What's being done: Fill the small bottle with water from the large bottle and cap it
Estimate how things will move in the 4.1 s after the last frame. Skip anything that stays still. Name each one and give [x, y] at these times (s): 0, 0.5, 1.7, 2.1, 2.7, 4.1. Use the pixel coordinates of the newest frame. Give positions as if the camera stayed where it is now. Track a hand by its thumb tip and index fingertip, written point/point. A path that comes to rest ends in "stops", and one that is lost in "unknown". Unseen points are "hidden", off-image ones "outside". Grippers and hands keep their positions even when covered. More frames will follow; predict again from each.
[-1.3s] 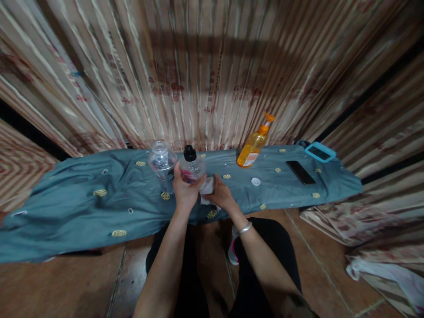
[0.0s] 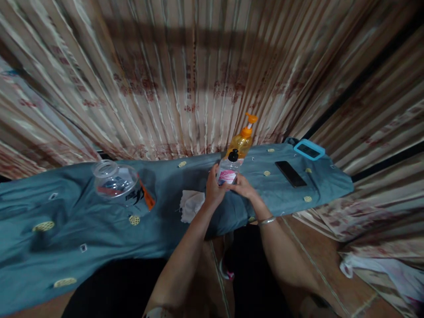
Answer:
small clear bottle with pink label and black cap: [228, 171] [230, 172] [241, 170] [239, 175] stops
large clear plastic bottle: [123, 188] [123, 188] [123, 188] [123, 188] [123, 187] [152, 188]
left hand: [225, 183]/[217, 165] [226, 186]/[220, 170] [235, 187]/[223, 171] [213, 198]/[201, 178] [148, 196]/[86, 187] [158, 200]/[130, 182]

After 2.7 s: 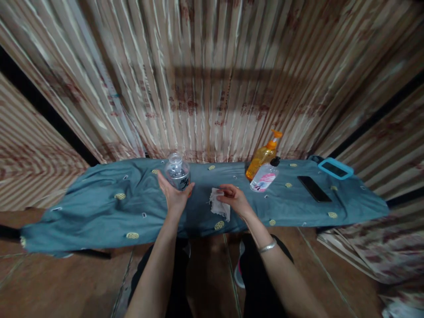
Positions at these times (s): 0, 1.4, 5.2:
large clear plastic bottle: [178, 173] [194, 178] [187, 179]
white wiping cloth: [219, 204] [219, 204] [196, 175]
white bottle cap: hidden [190, 165] [179, 167]
left hand: [193, 183]/[157, 169] [196, 188]/[182, 170] [194, 187]/[184, 174]

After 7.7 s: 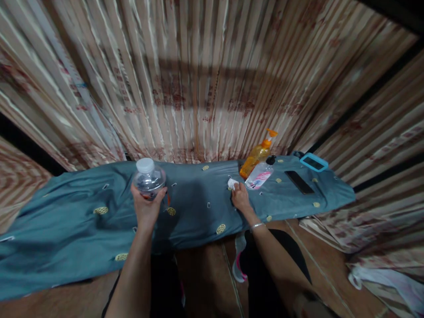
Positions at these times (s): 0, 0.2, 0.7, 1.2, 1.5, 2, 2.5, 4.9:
white wiping cloth: [233, 184] [218, 175] [238, 201] [191, 212] [232, 182] [173, 201] [244, 198] [236, 242]
white bottle cap: [151, 165] [144, 164] [140, 164] [143, 165] [144, 164] [145, 161] hidden [155, 166]
right hand: [228, 188]/[232, 182] [207, 178]/[211, 172] [228, 216]/[228, 205] [194, 226]/[193, 213] [226, 186]/[229, 180] [171, 220]/[168, 208] [237, 207]/[238, 200] [233, 224]/[225, 221]

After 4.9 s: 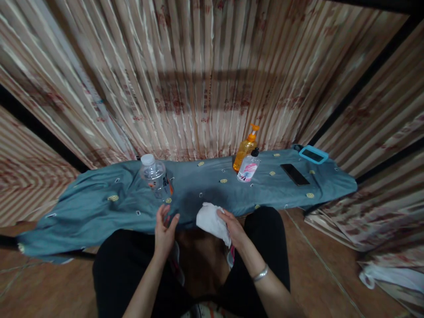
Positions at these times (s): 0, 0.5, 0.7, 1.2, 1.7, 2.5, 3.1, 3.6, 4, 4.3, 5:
white wiping cloth: [213, 221] [198, 225] [199, 226] [211, 208] [205, 191] [206, 184] stops
black smartphone: [295, 174] [295, 174] [295, 174] [295, 174] [295, 174] [295, 176] [272, 183] [245, 191] [215, 200] [195, 189] [197, 196]
left hand: [177, 214]/[165, 205] [197, 211]/[195, 210] [198, 211]/[197, 210] [204, 212]/[203, 215] [199, 196]/[202, 190] [199, 209]/[201, 200] [201, 210]/[202, 200] [200, 205]/[199, 193] [208, 199]/[210, 190] [187, 178]/[196, 180] [186, 182]/[199, 184]
right hand: [217, 209]/[212, 208] [208, 210]/[204, 210] [207, 205]/[205, 207] [216, 188]/[214, 191] [235, 188]/[235, 185] [294, 183]/[301, 181] unknown

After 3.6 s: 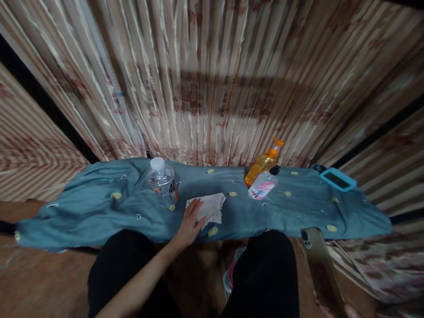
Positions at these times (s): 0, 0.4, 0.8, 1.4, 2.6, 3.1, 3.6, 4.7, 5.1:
black smartphone: [262, 211] [224, 219] [202, 200] [203, 204] stops
left hand: [205, 218]/[205, 204] [218, 218]/[220, 204] [196, 187]/[205, 190] [193, 189]/[207, 194] stops

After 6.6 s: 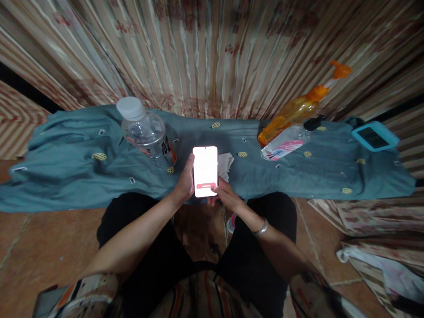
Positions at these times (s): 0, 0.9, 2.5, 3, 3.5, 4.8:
black smartphone: [205, 171] [206, 171] [212, 173] [210, 173] [214, 169] [211, 175]
right hand: [205, 185]/[201, 184] [205, 185]/[201, 184] [205, 187]/[203, 181] [205, 187]/[204, 181] [209, 183]/[209, 177] [205, 185]/[206, 179]

